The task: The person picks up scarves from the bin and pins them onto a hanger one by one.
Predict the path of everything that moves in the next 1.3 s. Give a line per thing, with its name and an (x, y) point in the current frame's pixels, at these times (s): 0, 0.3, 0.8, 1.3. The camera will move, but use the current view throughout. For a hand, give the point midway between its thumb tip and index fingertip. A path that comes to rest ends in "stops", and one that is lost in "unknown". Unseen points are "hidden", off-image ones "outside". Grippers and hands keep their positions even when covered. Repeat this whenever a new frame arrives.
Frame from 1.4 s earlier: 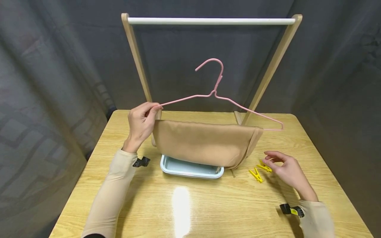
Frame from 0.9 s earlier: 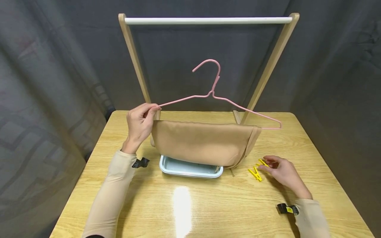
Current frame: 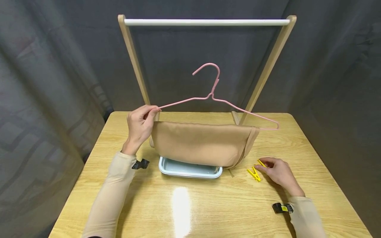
yellow clothespin: (262, 164) (261, 162) (266, 153) (269, 154)
right hand: (261, 165) (262, 163) (268, 154) (271, 148)

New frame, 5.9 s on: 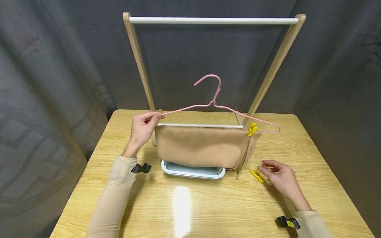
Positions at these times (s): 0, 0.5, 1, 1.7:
right hand: (263, 166) (258, 171) (257, 173) (259, 166)

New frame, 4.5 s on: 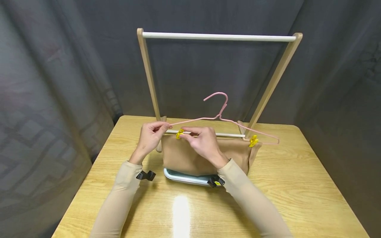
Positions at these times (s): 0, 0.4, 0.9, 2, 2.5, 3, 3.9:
right hand: (182, 133) (178, 134) (178, 135) (204, 141) (221, 145) (262, 135) (257, 134)

